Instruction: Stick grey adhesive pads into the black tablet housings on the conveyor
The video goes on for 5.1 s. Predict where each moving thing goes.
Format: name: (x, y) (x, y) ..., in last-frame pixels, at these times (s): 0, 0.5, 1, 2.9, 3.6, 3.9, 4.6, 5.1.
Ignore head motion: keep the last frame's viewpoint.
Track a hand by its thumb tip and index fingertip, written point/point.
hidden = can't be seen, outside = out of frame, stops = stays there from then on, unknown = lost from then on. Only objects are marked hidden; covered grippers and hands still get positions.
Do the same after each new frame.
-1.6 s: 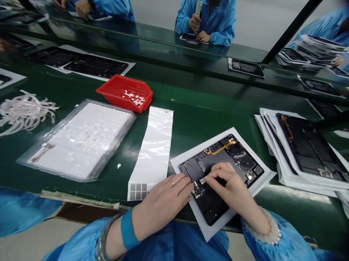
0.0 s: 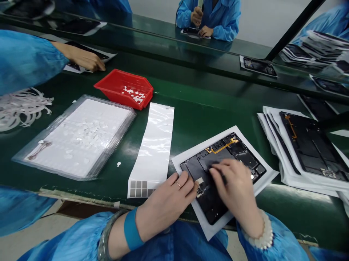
black tablet housing on white foam sheet: (224, 177) (229, 178) (229, 177) (177, 195) stops
small black wired component: hidden hidden hidden (26, 137) (43, 156) (45, 161) (51, 176) (70, 159)
left hand: (188, 196)/(197, 183) (197, 191)/(198, 184) (197, 193)/(200, 184) (19, 138)/(34, 145) (29, 156)/(41, 150) (35, 158)/(49, 149) (42, 162)/(82, 154) (62, 167)/(76, 158)

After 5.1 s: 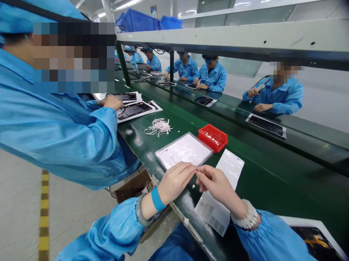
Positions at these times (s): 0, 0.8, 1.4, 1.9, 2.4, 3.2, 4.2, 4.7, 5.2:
black tablet housing on white foam sheet: (311, 245) (311, 245) outside outside outside (314, 190) (250, 139) stops
black tablet housing on white foam sheet: hidden outside outside outside outside hidden (331, 176) (339, 260) outside
grey square adhesive pad: hidden hidden (271, 259) (271, 259) (271, 259) (287, 196) hidden hidden hidden
small black wired component: (196, 170) (249, 223) outside outside outside hidden hidden hidden hidden
left hand: (194, 173)/(198, 171) (249, 226)/(245, 233) outside outside outside unknown
right hand: (196, 173)/(197, 179) (252, 225)/(249, 228) outside outside outside outside outside outside unknown

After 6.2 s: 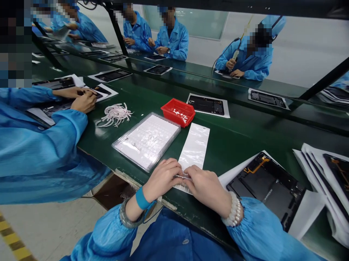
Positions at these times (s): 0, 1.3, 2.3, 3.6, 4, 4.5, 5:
black tablet housing on white foam sheet: (267, 190) (272, 191) (274, 192) (283, 191) (283, 191) (285, 191) (288, 191)
grey square adhesive pad: (184, 176) (248, 201) (247, 201) (250, 200) (249, 200) hidden hidden
left hand: (184, 181)/(180, 179) (236, 212)/(244, 207) (242, 222)/(247, 204) (247, 211)/(249, 204) stops
right hand: (187, 178)/(187, 178) (250, 197)/(250, 203) (251, 197)/(251, 203) (265, 191)/(262, 192) stops

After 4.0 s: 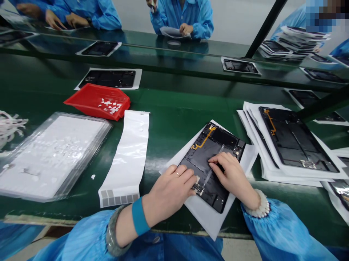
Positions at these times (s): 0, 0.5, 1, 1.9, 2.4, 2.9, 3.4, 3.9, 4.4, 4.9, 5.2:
black tablet housing on white foam sheet: (211, 165) (211, 166) (212, 167) (205, 189) hidden hidden hidden hidden hidden hidden (215, 192)
grey square adhesive pad: (197, 178) hidden hidden hidden hidden hidden hidden hidden hidden hidden (186, 182)
small black wired component: hidden hidden hidden hidden hidden hidden (26, 185) (29, 184) (52, 172) (162, 205) (244, 178)
left hand: (195, 190)/(194, 182) (195, 190)/(194, 181) (194, 190)/(194, 183) (198, 218)/(190, 207) (29, 183)/(52, 178) outside/(19, 171) outside/(34, 181) (3, 190)/(30, 183) (20, 176)/(33, 154) (159, 212)/(168, 202) (195, 220)/(201, 203)
right hand: (211, 163)/(210, 165) (211, 163)/(210, 164) (211, 163)/(210, 165) (236, 142)/(237, 147) unknown

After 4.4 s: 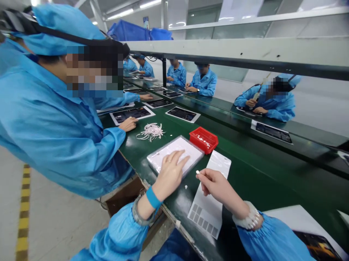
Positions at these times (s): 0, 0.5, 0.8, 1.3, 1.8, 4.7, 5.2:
black tablet housing on white foam sheet: (315, 246) (315, 246) outside outside outside (243, 140) (243, 140)
small black wired component: (197, 173) (272, 259) outside outside outside hidden hidden
left hand: (181, 165)/(190, 158) outside/(272, 260) outside outside outside unknown
right hand: (196, 174)/(201, 183) (280, 255)/outside outside outside outside unknown

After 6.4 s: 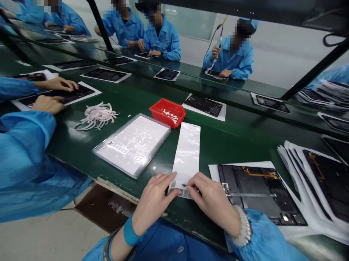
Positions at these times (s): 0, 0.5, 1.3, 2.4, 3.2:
grey square adhesive pad: (185, 188) (233, 191) (227, 197) stops
left hand: (176, 188)/(176, 173) (236, 236)/(233, 215) (219, 207)/(223, 204) (221, 208)/(222, 199) (221, 210)/(225, 200)
right hand: (190, 186)/(189, 191) (236, 190)/(237, 197) (230, 195)/(231, 203) (231, 196)/(232, 203) (236, 193)/(234, 197)

